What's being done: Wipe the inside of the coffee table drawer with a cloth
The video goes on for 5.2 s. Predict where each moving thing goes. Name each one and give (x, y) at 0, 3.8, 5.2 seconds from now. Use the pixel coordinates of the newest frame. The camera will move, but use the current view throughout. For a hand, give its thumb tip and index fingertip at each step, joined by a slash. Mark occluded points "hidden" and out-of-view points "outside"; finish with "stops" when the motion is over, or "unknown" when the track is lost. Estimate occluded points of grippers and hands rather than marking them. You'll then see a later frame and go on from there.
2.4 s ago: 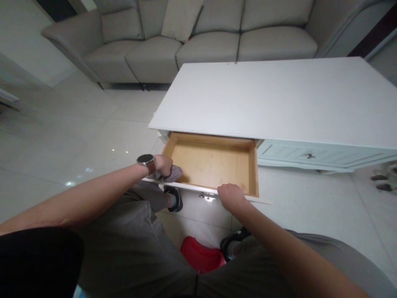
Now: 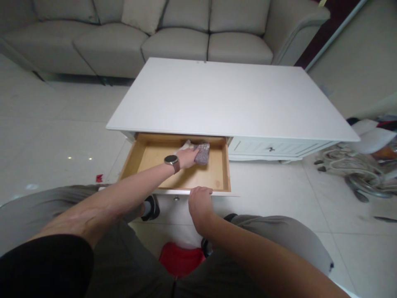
grey-purple patterned cloth: (198, 153) (209, 154) (153, 162)
left hand: (196, 163)/(198, 154) (170, 199)/(178, 188) unknown
right hand: (197, 195)/(198, 192) (208, 162)/(207, 151) (151, 169)/(148, 163)

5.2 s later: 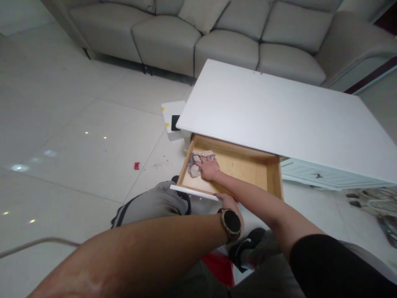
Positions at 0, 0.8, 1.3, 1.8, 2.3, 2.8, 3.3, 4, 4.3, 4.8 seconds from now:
grey-purple patterned cloth: (201, 164) (244, 165) (253, 179) (252, 185) stops
right hand: (200, 171)/(195, 164) (247, 171)/(241, 158) (255, 188)/(248, 178) (254, 194)/(246, 185) stops

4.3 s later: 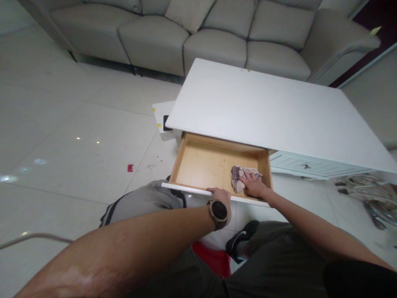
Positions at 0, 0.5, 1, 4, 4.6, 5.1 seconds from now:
grey-purple patterned cloth: (244, 180) (245, 180) (245, 180) (212, 175) (198, 144) (228, 158)
right hand: (246, 188)/(238, 178) (247, 189)/(238, 178) (247, 188)/(238, 178) (216, 183)/(209, 179) (194, 151)/(191, 150) unknown

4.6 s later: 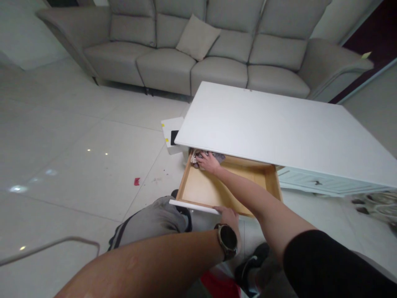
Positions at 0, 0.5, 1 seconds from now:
grey-purple patterned cloth: (205, 159) (235, 172) (268, 187)
left hand: (230, 219)/(234, 212) (231, 222)/(232, 210) (233, 227)/(234, 212)

